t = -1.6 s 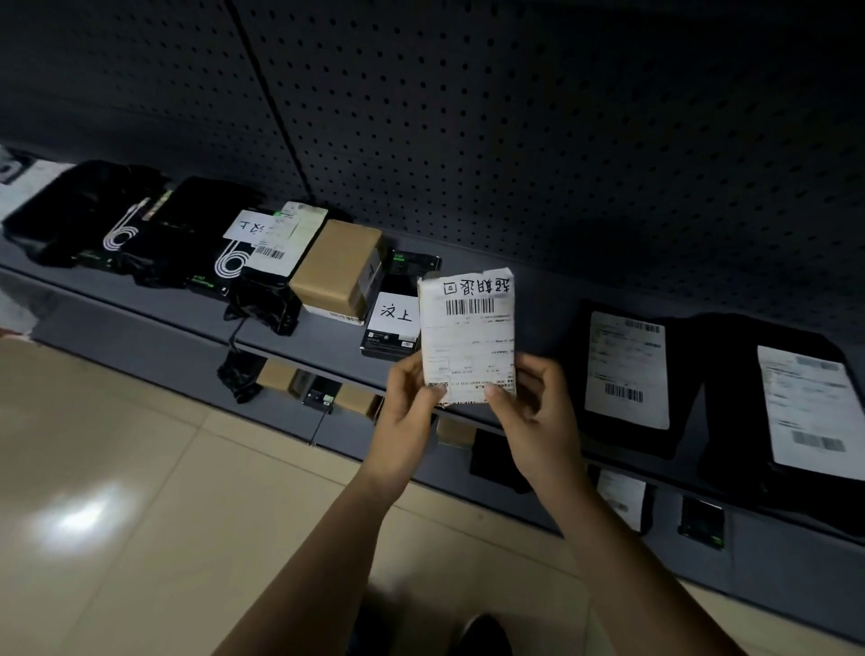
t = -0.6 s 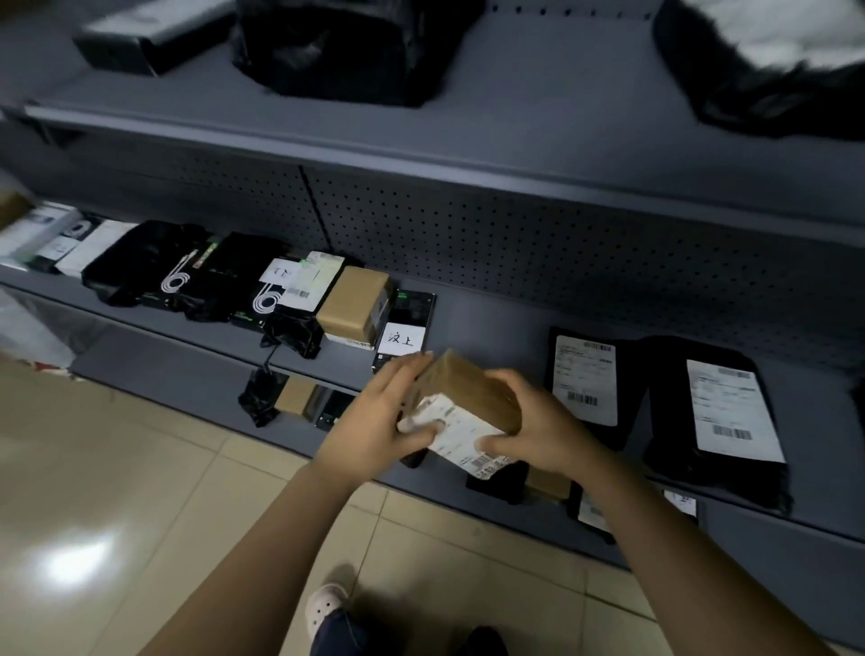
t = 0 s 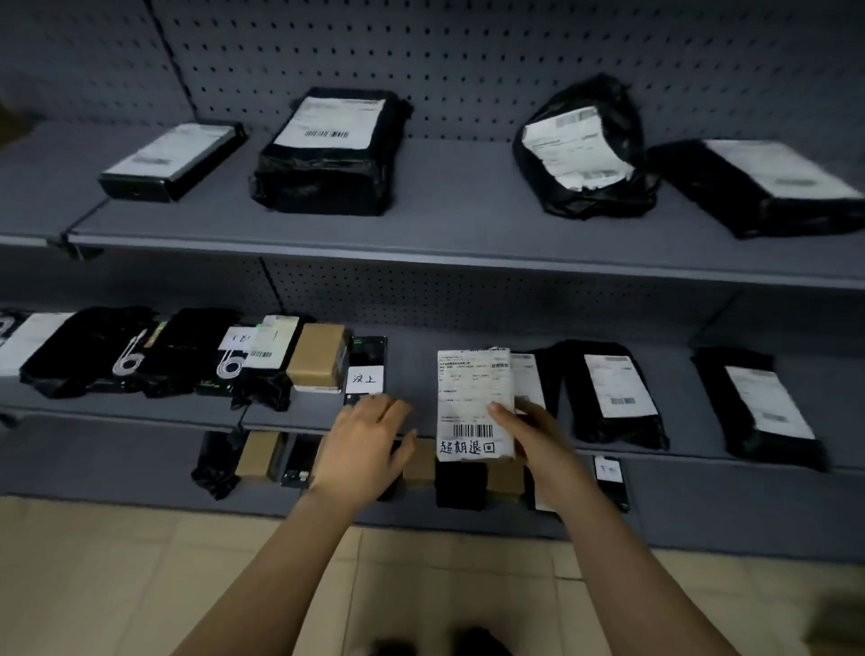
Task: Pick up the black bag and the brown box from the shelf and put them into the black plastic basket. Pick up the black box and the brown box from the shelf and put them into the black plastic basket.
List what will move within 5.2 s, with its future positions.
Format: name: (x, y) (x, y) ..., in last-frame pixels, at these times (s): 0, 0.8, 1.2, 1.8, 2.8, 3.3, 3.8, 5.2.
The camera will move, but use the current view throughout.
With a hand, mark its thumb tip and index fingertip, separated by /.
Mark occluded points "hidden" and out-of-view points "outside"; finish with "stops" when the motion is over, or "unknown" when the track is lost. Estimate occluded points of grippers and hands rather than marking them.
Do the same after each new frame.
small brown cardboard box with white shipping label: (474, 403) (683, 546) outside hidden hidden outside outside hidden
left hand: (407, 436)/(402, 418) (576, 493)/(580, 474) outside unknown
right hand: (488, 406)/(493, 399) (700, 577)/(717, 572) outside unknown

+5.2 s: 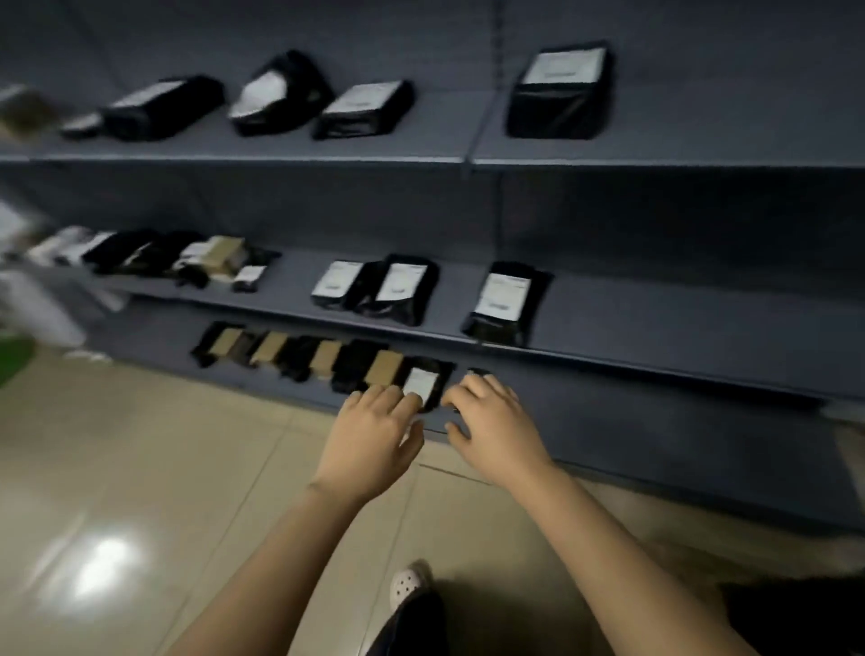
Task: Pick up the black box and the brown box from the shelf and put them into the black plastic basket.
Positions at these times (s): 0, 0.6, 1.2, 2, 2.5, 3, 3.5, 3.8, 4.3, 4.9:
slim black box with green corner and shipping label: (253, 272) (253, 272) (253, 272) (253, 272) (253, 272) (245, 274) (230, 270) (234, 279) (226, 265) (220, 269)
left hand: (414, 426)/(407, 418) (131, 394)/(126, 384) (83, 319)/(80, 309) (141, 280)/(151, 285) (204, 294)/(213, 278) (224, 299)/(231, 284) (217, 284)/(227, 274) (222, 299)/(229, 288) (218, 297)/(223, 280) (212, 287)/(215, 274)
right hand: (451, 421)/(445, 401) (163, 369)/(159, 355) (129, 304)/(128, 294) (186, 287)/(195, 283) (232, 292)/(249, 282) (236, 291)/(245, 283) (232, 288)/(238, 283) (234, 295)/(243, 289) (236, 293)/(243, 281) (234, 289)/(242, 281)

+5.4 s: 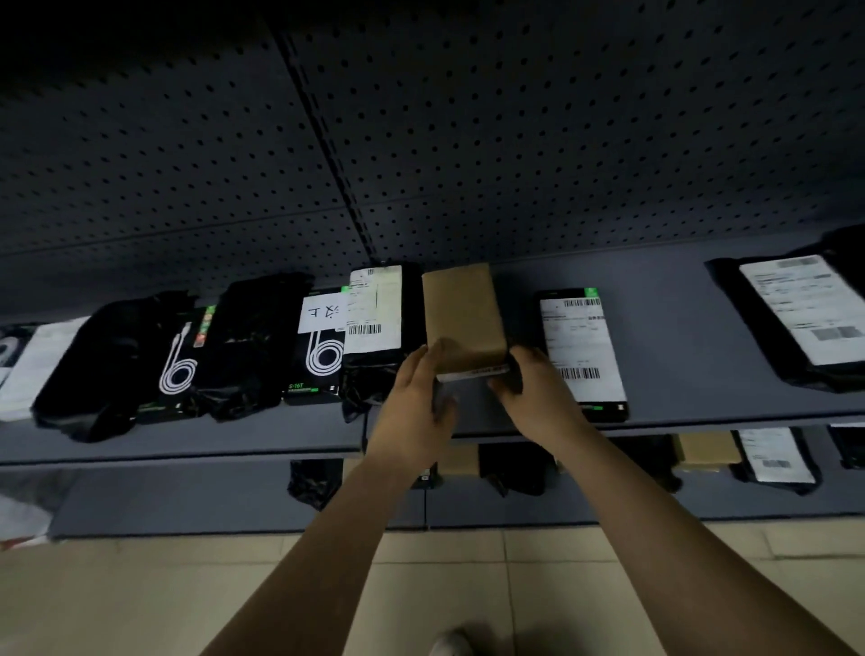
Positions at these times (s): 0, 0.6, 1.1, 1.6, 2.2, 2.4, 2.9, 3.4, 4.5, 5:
brown cardboard box with shipping label and handwritten note: (465, 321) (486, 342) (453, 347) (463, 353) (445, 359) (444, 408) (480, 413) (661, 424) hidden hidden
left hand: (450, 394)/(442, 336) (477, 385)/(464, 331) (456, 396)/(435, 349) (435, 397)/(452, 365) (430, 408)/(389, 337) (420, 472)/(411, 344) (371, 465)/(370, 402) (416, 504)/(426, 469) unknown
right hand: (489, 378)/(497, 349) (527, 384)/(517, 343) (498, 376)/(497, 348) (475, 390)/(494, 348) (487, 382)/(494, 323) (474, 444)/(443, 332) (475, 431)/(512, 406) (838, 496)/(704, 484) unknown

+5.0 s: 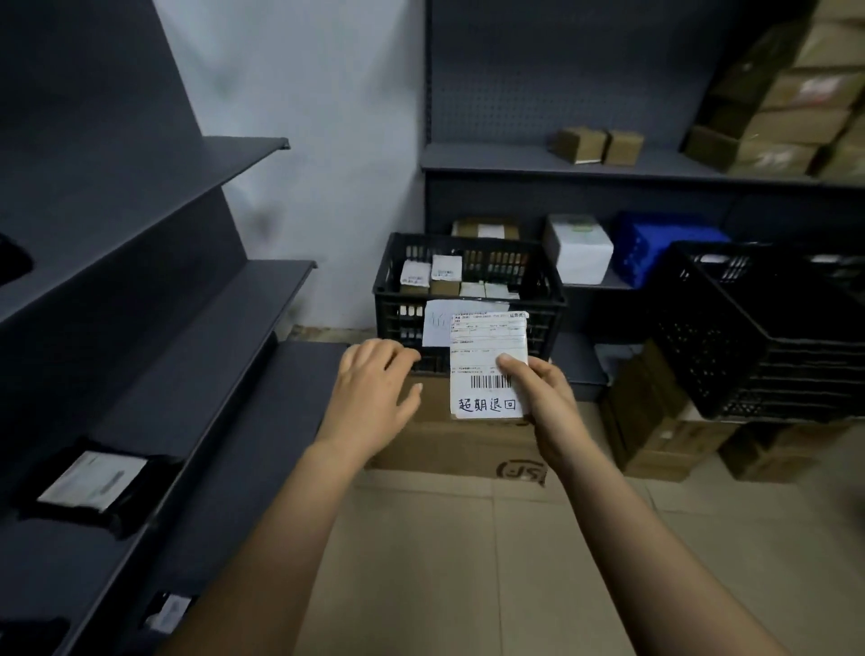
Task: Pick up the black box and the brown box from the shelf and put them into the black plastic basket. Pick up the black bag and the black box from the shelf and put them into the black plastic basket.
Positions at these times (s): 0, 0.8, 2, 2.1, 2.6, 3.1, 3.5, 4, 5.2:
brown cardboard box with shipping label and handwritten note: (488, 367) (505, 256) (480, 294) (477, 291) (474, 283) (474, 283) hidden hidden hidden
left hand: (413, 386)/(412, 360) (463, 248)/(462, 235) (454, 273)/(456, 266) (457, 269)/(457, 263) (471, 264)/(467, 260) (423, 356)/(414, 358) outside outside unknown
right hand: (498, 359)/(513, 361) (516, 224)/(518, 241) (480, 261)/(486, 270) (480, 257)/(490, 264) (479, 258)/(474, 254) (425, 339)/(414, 337) (344, 601)/(315, 617) outside unknown

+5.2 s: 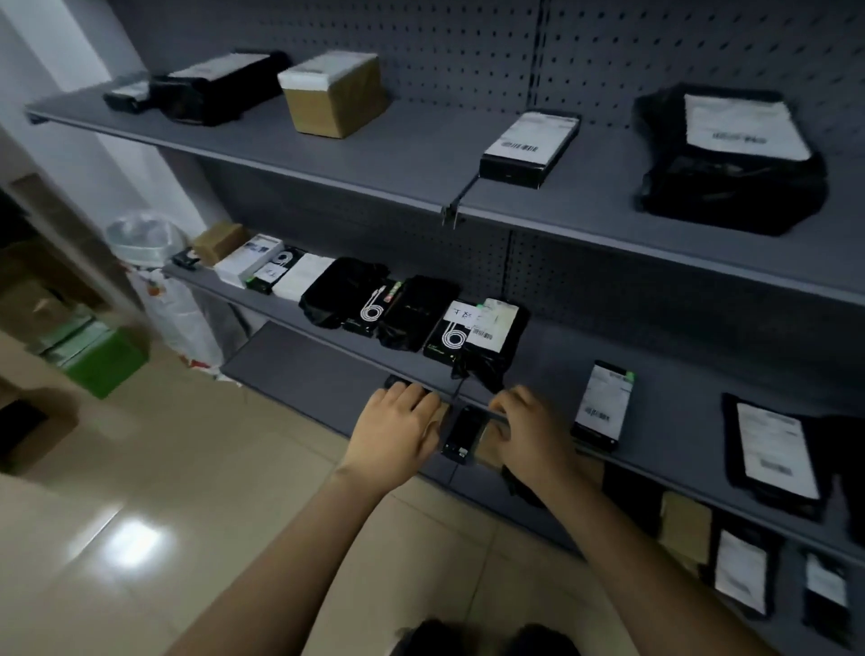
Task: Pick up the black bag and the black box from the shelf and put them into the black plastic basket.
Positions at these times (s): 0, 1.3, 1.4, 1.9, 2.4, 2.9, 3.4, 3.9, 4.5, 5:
black plastic mailer bag with yellowish label: (492, 338) (493, 333) (489, 337) (513, 360) (535, 378) stops
black cable box with handwritten note and shipping label: (454, 331) (454, 331) (454, 331) (454, 331) (454, 331) (454, 331) (454, 331) (459, 332) (460, 351) (451, 349)
left hand: (430, 430)/(426, 416) (472, 361)/(470, 328) (466, 366)/(463, 329) (494, 382)/(492, 346) (508, 393)/(506, 380) (438, 376)/(433, 374) (382, 368)/(384, 360) (430, 350)/(434, 327) (438, 384)/(441, 360) (437, 373)/(433, 359)
right hand: (495, 424)/(492, 411) (496, 370)/(517, 338) (493, 374)/(513, 340) (517, 393)/(537, 361) (535, 404)/(544, 381) (476, 385)/(477, 367) (421, 372)/(429, 356) (447, 365)/(462, 356) (457, 379)/(466, 374) (460, 380)/(467, 365)

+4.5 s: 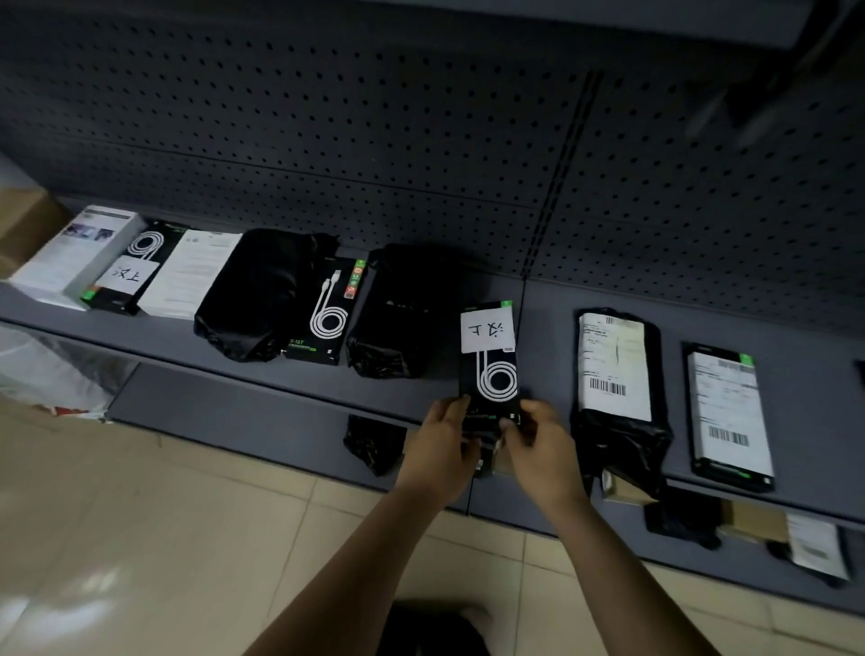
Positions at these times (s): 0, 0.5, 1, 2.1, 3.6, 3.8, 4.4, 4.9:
black cable box with handwritten note and shipping label: (489, 363) (482, 367) (487, 386) (479, 414) outside hidden hidden hidden
left hand: (477, 434)/(468, 388) (477, 422)/(461, 395) (436, 434)/(443, 408) (462, 436)/(446, 408) outside outside unknown
right hand: (506, 420)/(515, 404) (525, 432)/(527, 401) (542, 389)/(546, 384) (529, 372)/(531, 370) outside unknown

